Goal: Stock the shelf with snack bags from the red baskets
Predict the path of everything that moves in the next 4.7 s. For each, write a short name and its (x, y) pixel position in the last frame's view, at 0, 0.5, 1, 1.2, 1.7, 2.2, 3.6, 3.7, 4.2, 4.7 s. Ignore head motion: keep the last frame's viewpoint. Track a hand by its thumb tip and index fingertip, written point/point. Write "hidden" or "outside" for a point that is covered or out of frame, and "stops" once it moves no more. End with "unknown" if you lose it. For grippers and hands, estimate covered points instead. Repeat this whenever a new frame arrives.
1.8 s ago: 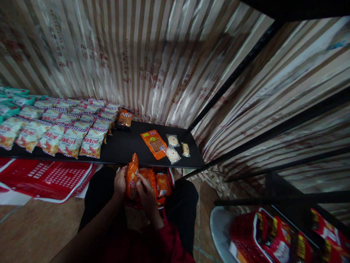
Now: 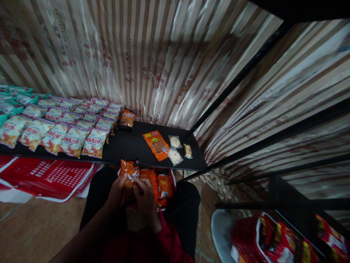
orange snack bag with white lettering: (130, 176) (128, 176) (128, 176) (128, 175) (128, 175) (126, 176) (128, 187) (128, 186) (129, 184) (130, 176)
left hand: (131, 180)/(129, 178) (129, 175)/(131, 177) (127, 174)/(129, 174) (126, 175)/(127, 173) (128, 169)/(127, 170) (123, 163)/(123, 166) (124, 170)/(124, 173) (125, 173)/(126, 176) (127, 181)/(126, 178) unknown
right hand: (136, 186)/(133, 178) (137, 186)/(134, 178) (137, 187)/(139, 178) (135, 188)/(135, 183) (134, 193)/(135, 183) (132, 194)/(134, 184) (134, 191)/(131, 190) (136, 190)/(132, 190) (136, 188)/(133, 188) (136, 182)/(133, 181)

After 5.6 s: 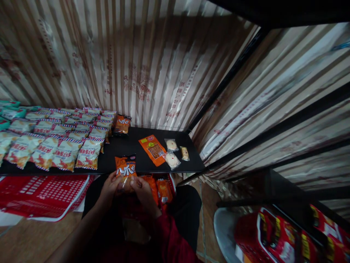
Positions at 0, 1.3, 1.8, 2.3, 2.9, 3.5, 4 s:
orange snack bag with white lettering: (126, 172) (124, 156) (122, 151) (123, 142) (124, 130) stops
right hand: (131, 181)/(130, 180) (127, 163)/(127, 163) (125, 158)/(125, 157) (126, 149)/(126, 149) (127, 139)/(127, 138) stops

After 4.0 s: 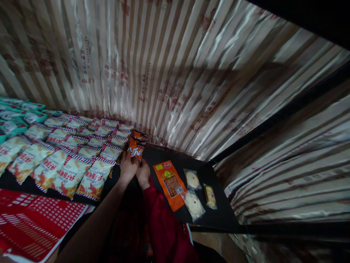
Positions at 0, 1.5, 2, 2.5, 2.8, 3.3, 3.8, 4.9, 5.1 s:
left hand: (134, 159)/(131, 150) (136, 160)/(136, 154) (137, 159)/(136, 153) (135, 158)/(135, 151) (135, 158)/(136, 150) (134, 157)/(136, 150) (134, 158)/(137, 151) (136, 163)/(135, 162) (135, 163)/(135, 161)
right hand: (137, 161)/(137, 160) (144, 148)/(143, 148) (142, 149)/(141, 148) unknown

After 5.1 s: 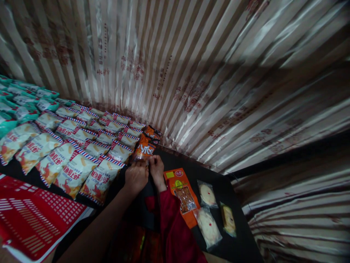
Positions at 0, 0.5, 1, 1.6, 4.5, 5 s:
orange snack bag with white lettering: (145, 150) (146, 150) (145, 148) (145, 149) (148, 165) (148, 165)
left hand: (145, 169)/(145, 165) (146, 167)/(146, 166) (146, 166)/(146, 163) (145, 166)/(145, 163) outside outside
right hand: (152, 157)/(151, 161) (153, 158)/(152, 161) (152, 156)/(151, 160) (152, 157)/(151, 158) outside unknown

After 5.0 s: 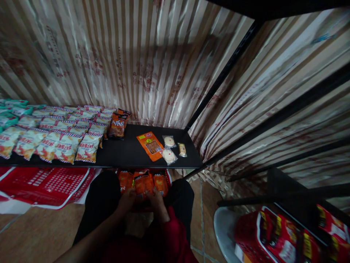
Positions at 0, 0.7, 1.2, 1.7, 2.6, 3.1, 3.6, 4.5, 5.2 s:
orange snack bag with white lettering: (143, 184) (139, 194) (135, 189) (136, 188) (136, 189) (135, 188) (133, 179) (136, 173) (138, 165)
left hand: (137, 192)/(138, 193) (139, 189)/(137, 191) (133, 176)/(132, 179) (136, 178)/(134, 180) (135, 173)/(133, 173) (135, 170)/(132, 169) unknown

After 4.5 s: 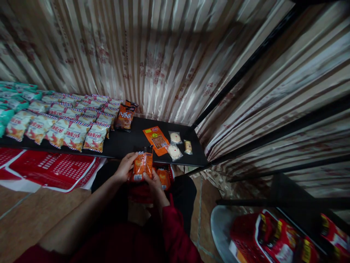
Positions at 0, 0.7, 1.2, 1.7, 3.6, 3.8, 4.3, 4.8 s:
orange snack bag with white lettering: (143, 166) (145, 159) (140, 156) (134, 154) (131, 159) (132, 158) (133, 151) (132, 148)
left hand: (140, 153)/(137, 155) (140, 165)/(140, 158) (138, 162)/(136, 157) (135, 158)/(135, 157) (125, 167)/(127, 165) (127, 163)/(131, 162) (127, 161)/(129, 157) (124, 156)/(126, 155)
right hand: (144, 173)/(144, 166) (144, 165)/(145, 159) (137, 168)/(142, 158) (133, 169)/(136, 159) (134, 159)/(134, 158) (134, 158)/(135, 157) (136, 151)/(138, 149) (131, 151)/(135, 148)

